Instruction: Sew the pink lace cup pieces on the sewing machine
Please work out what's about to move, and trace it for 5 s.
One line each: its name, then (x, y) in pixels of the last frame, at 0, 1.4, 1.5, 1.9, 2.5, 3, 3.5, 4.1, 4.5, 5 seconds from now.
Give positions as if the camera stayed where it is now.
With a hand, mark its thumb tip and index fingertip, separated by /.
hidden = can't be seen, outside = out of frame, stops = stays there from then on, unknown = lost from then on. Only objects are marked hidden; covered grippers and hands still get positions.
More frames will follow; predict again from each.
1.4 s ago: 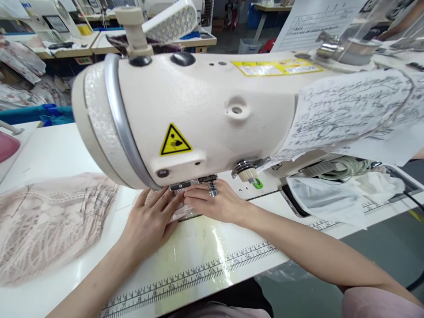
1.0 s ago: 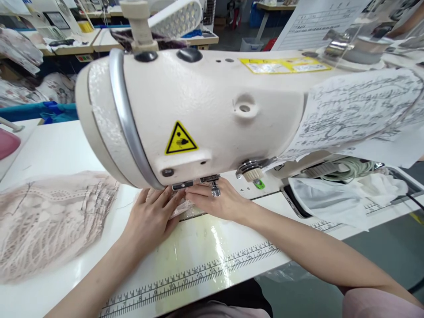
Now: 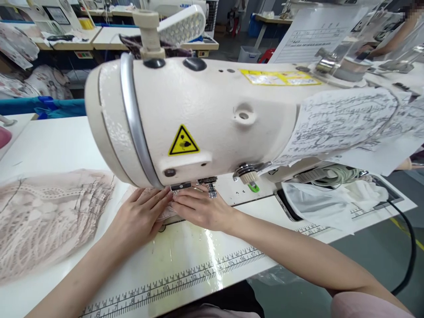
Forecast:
pink lace cup piece: (167, 208) (172, 202) (173, 202) (171, 198) (165, 199) (164, 203) (158, 201) (155, 201) (156, 204) (158, 205)
left hand: (162, 211)/(175, 194) (171, 210)/(176, 192) (173, 210)/(176, 192) (173, 208)/(178, 190) (169, 207)/(172, 202) (163, 212)/(164, 205) (165, 217)/(165, 223) (168, 225)/(165, 235) (174, 224)/(179, 195) (172, 223)/(178, 196)
right hand: (181, 202)/(175, 206) (188, 195)/(183, 198) (189, 194)/(184, 196) (194, 191)/(183, 192) (189, 195)/(182, 198) (184, 211)/(170, 205) (180, 220)/(184, 227) (179, 228)/(182, 229) (179, 225)/(178, 228) (178, 221)/(178, 224)

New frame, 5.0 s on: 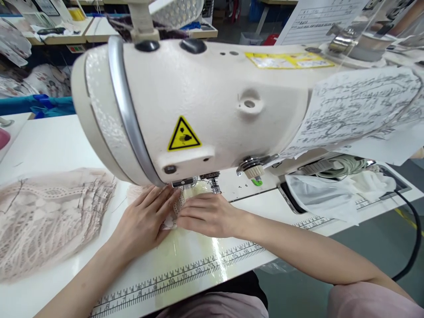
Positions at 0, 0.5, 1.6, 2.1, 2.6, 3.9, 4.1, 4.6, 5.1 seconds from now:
pink lace cup piece: (160, 201) (161, 202) (167, 201) (168, 200) (155, 193) (152, 192) stops
left hand: (175, 219)/(180, 191) (172, 216)/(178, 190) (176, 212)/(181, 189) (176, 212)/(183, 187) (171, 208)/(183, 197) (170, 201)/(175, 188) (173, 202)/(178, 187) (174, 201)/(180, 187) (174, 204)/(178, 191)
right hand: (181, 217)/(181, 220) (176, 220)/(179, 222) (192, 199)/(188, 207) (195, 190)/(188, 196) (195, 192)/(186, 201) (194, 188)/(182, 191) (195, 186)/(183, 189) unknown

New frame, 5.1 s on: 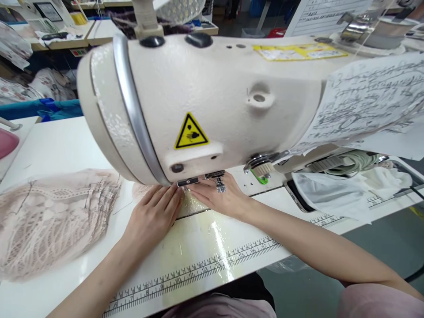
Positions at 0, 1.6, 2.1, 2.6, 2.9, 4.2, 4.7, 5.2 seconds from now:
pink lace cup piece: (155, 190) (142, 181) (130, 163) (140, 175) (140, 175) (140, 175) hidden hidden
pink lace cup piece: (57, 221) (57, 221) (57, 221) (67, 214) (69, 214) hidden (177, 236) (172, 224)
left hand: (179, 204)/(183, 190) (181, 201)/(174, 183) (161, 196)/(159, 175) (56, 219)/(60, 221) (53, 222)/(40, 233) unknown
right hand: (191, 191)/(187, 184) (192, 182)/(189, 180) unknown

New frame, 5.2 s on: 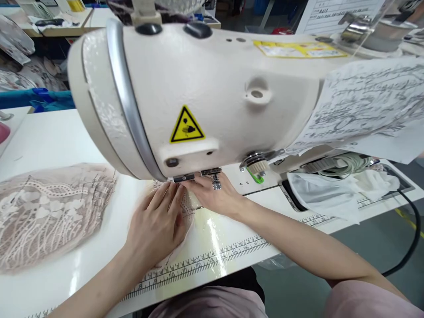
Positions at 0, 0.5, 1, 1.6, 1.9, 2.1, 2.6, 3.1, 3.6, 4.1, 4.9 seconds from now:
pink lace cup piece: (167, 221) (168, 220) (168, 219) (167, 218) (163, 214) (161, 209) (168, 201) (167, 201) (167, 200) (168, 198) (159, 193)
left hand: (180, 212)/(183, 185) (181, 210)/(182, 184) (182, 209)/(183, 184) (176, 214)/(181, 194) (154, 264)/(166, 250) (157, 252)/(165, 236) (175, 211)/(180, 211) (177, 214)/(182, 201) (179, 213)/(184, 199) (180, 208)/(185, 194) (166, 204)/(176, 197)
right hand: (198, 186)/(180, 182) (198, 186)/(182, 180) (197, 186)/(182, 180) (201, 191)/(183, 189) (201, 208)/(197, 216) (197, 214)/(200, 217) (192, 212)/(186, 204) (188, 206)/(185, 206) (190, 201)/(187, 203) (191, 194)/(186, 197) (184, 198)/(181, 206)

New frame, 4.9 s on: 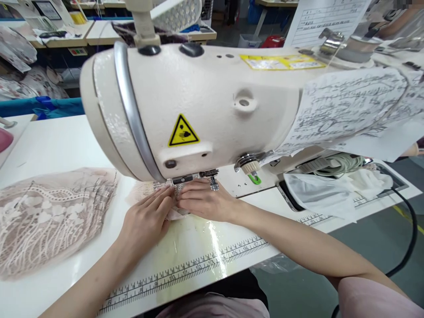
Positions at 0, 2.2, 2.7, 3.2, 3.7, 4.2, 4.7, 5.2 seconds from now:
left hand: (166, 206)/(175, 199) (175, 204)/(181, 197) (171, 201)/(177, 192) (170, 205)/(178, 187) (174, 204)/(181, 186) (177, 203)/(182, 186) (175, 201)/(182, 183) (171, 203)/(179, 188)
right hand: (184, 199)/(181, 208) (193, 186)/(182, 188) (184, 194)/(179, 198) (189, 191)/(184, 198) (192, 186)/(188, 193) (192, 184)/(188, 190) (188, 182)/(186, 185) (194, 184)/(184, 186)

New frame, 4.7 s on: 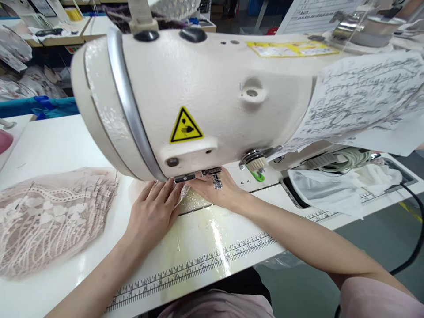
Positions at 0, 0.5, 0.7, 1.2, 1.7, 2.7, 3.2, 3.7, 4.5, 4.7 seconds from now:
right hand: (190, 181)/(188, 183) (196, 183)/(186, 185) (188, 189)/(183, 194) (187, 192)/(182, 196) (190, 189)/(184, 195) (194, 183)/(188, 188) (196, 181)/(189, 188) (198, 179)/(187, 184) (192, 186)/(186, 186) (189, 192)/(183, 187)

